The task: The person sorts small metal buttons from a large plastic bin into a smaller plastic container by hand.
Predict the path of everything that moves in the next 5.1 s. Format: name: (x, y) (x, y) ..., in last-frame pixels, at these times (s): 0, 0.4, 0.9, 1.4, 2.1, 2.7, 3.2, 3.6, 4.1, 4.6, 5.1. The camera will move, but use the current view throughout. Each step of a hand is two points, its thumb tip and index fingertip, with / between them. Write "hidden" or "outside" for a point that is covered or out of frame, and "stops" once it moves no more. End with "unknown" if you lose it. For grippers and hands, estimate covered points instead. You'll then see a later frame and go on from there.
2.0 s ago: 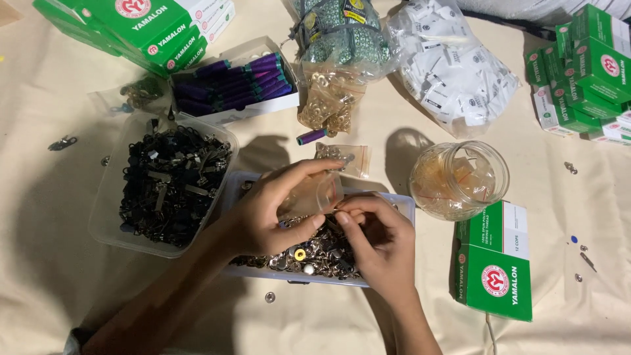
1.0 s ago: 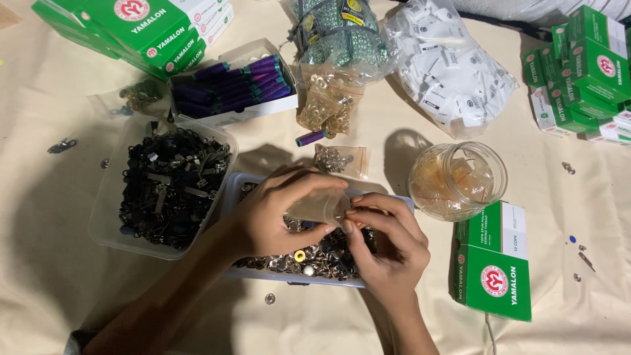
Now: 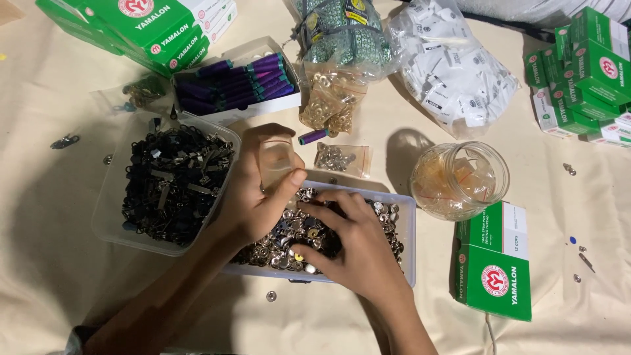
small clear zip bag: (276, 166) (266, 170) (304, 176) (307, 176) (310, 184) (313, 185) (323, 187) (338, 189) (338, 194) (340, 222) (342, 224)
left hand: (299, 171)/(287, 139) (249, 151)/(285, 145) (307, 177)/(302, 160) (309, 178)/(308, 169) (310, 192)/(312, 181) (324, 189)/(320, 184) (335, 195)/(337, 190) (346, 201)/(351, 191) (343, 206)/(333, 199) (351, 240)/(358, 207) (356, 240)/(358, 196)
right hand: (293, 248)/(300, 206) (324, 237)/(324, 236) (369, 224)/(373, 214) (341, 224)/(333, 203) (325, 224)/(323, 212) (319, 235)/(317, 209) (333, 226)/(325, 206) (360, 224)/(348, 205) (374, 223)/(365, 194) (369, 224)/(358, 200) (375, 226)/(356, 200)

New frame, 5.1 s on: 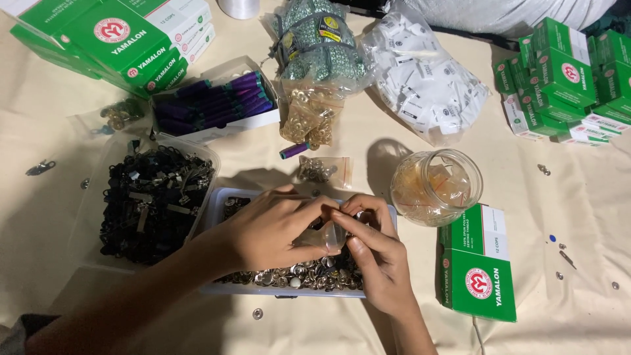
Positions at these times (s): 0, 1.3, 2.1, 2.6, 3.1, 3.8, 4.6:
small clear zip bag: (322, 237) (346, 181) (332, 172) (338, 180) (340, 170) (335, 168) (331, 167)
left hand: (336, 252)/(336, 209) (357, 198)/(364, 174) (344, 180)/(342, 180) (348, 196)/(341, 186) (346, 176)/(351, 162) (337, 181)/(344, 157) (338, 184)/(346, 154)
right hand: (352, 237)/(333, 213) (312, 243)/(310, 236) (293, 288)/(289, 275) (302, 273)/(294, 269) (308, 271)/(301, 268) (314, 244)/(309, 240) (335, 228)/(335, 224)

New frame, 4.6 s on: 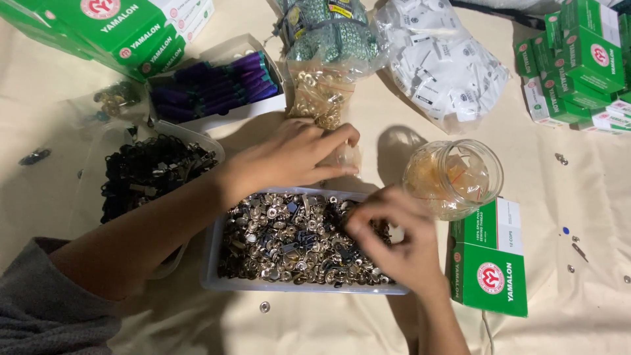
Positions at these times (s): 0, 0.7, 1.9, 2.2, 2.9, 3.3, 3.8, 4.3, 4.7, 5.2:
small clear zip bag: (341, 157) (342, 153) (342, 154) (344, 155) (344, 158) (342, 166) (342, 181) (341, 153) stops
small metal snap button: hidden hidden hidden hidden (309, 266) (362, 195) (357, 185) hidden hidden hidden
left hand: (348, 175)/(357, 143) (350, 164)/(346, 137) (346, 167)/(346, 142) (343, 168)/(346, 142) (346, 169)/(347, 147) (345, 180)/(363, 146) (350, 197)/(373, 162) (344, 163)/(357, 144) (353, 170)/(346, 135) (348, 172)/(348, 138)
right hand: (347, 224)/(347, 220) (320, 262)/(324, 263) (334, 277)/(324, 277) (337, 282)/(328, 274) (308, 269)/(311, 269) (362, 203)/(360, 200) (360, 190)/(358, 184) (338, 221)/(340, 213) (317, 262)/(310, 253) (316, 253)/(314, 251)

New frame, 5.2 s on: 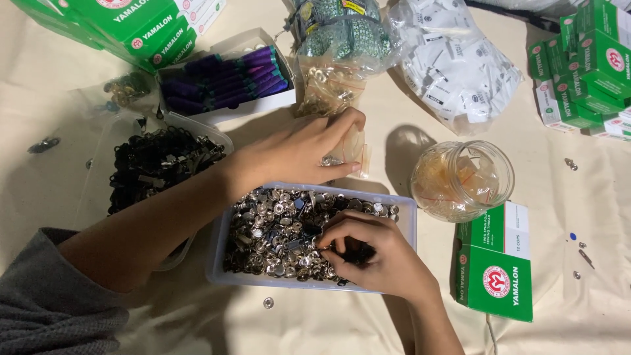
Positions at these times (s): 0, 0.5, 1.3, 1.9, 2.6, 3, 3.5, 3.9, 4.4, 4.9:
small clear zip bag: (348, 146) (350, 164) (358, 168) (342, 137) (347, 141) (354, 154) (362, 178) (363, 178) (353, 145) (349, 153)
left hand: (356, 170)/(357, 136) (349, 183)/(363, 154) (363, 194)/(372, 154) (348, 156)/(351, 122) (349, 157)/(354, 124) (354, 172)/(366, 141) (355, 197)/(376, 162) (358, 196)/(375, 162) (360, 163)/(361, 126) (339, 160)/(348, 142)
right hand: (323, 251)/(321, 249) (349, 224)/(364, 229) (366, 193)/(378, 183) (327, 235)/(326, 230) (321, 250)/(321, 247) (346, 216)/(343, 217) (389, 193)/(386, 185) (383, 191)/(391, 184) (341, 219)/(350, 210) (305, 258)/(311, 249)

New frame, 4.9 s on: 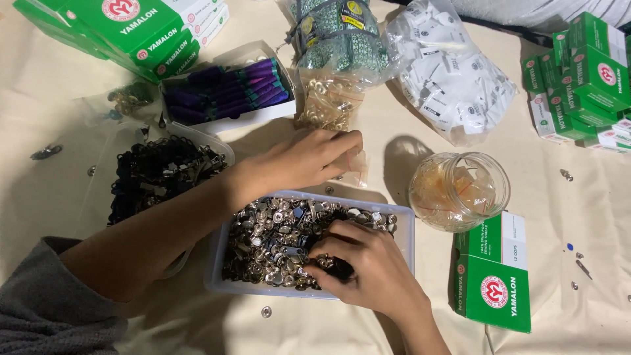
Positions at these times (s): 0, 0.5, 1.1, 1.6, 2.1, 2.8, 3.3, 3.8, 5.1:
small metal snap button: hidden hidden hidden hidden hidden hidden hidden (312, 210) (333, 231)
left hand: (339, 170)/(348, 152) (352, 180)/(353, 157) (354, 186)/(356, 160) (355, 189)/(357, 162) (354, 191)/(354, 165) (354, 189)/(355, 163) (354, 190)/(356, 164) (355, 187)/(354, 158) (361, 186)/(353, 156)
right hand: (305, 267)/(311, 258) (305, 264)/(304, 250) (320, 242)/(317, 240) (331, 218)/(329, 202) (315, 216)/(317, 203) (327, 225)/(320, 216) (310, 221)/(307, 201) (315, 218)/(314, 208) (322, 239)/(342, 239)

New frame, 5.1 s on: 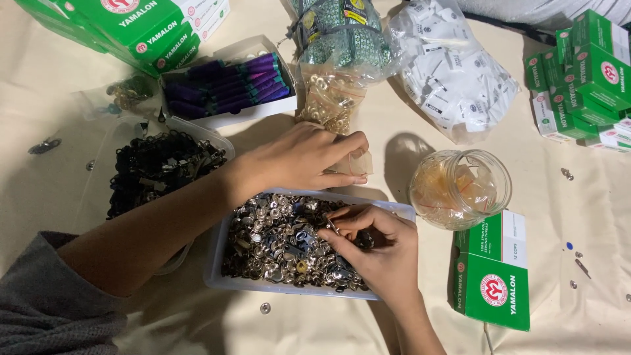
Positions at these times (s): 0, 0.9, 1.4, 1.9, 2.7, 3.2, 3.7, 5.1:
small clear zip bag: (353, 164) (359, 180) (351, 164) (356, 171) (351, 165) stops
small metal snap button: hidden hidden hidden hidden hidden hidden (326, 213) (338, 205)
left hand: (361, 182)/(353, 152) (359, 199)/(372, 167) (356, 180)/(358, 152) (352, 186)/(364, 157) (332, 170)/(352, 160) (334, 165)/(368, 146) (348, 178)/(350, 153) (349, 177)/(353, 152)
right hand: (321, 235)/(341, 236) (379, 196)/(381, 173) (316, 224)/(309, 208) (386, 196)/(387, 195) (325, 212)/(301, 193) (322, 211)/(320, 207) (334, 214)/(332, 210) (337, 215)/(345, 214)

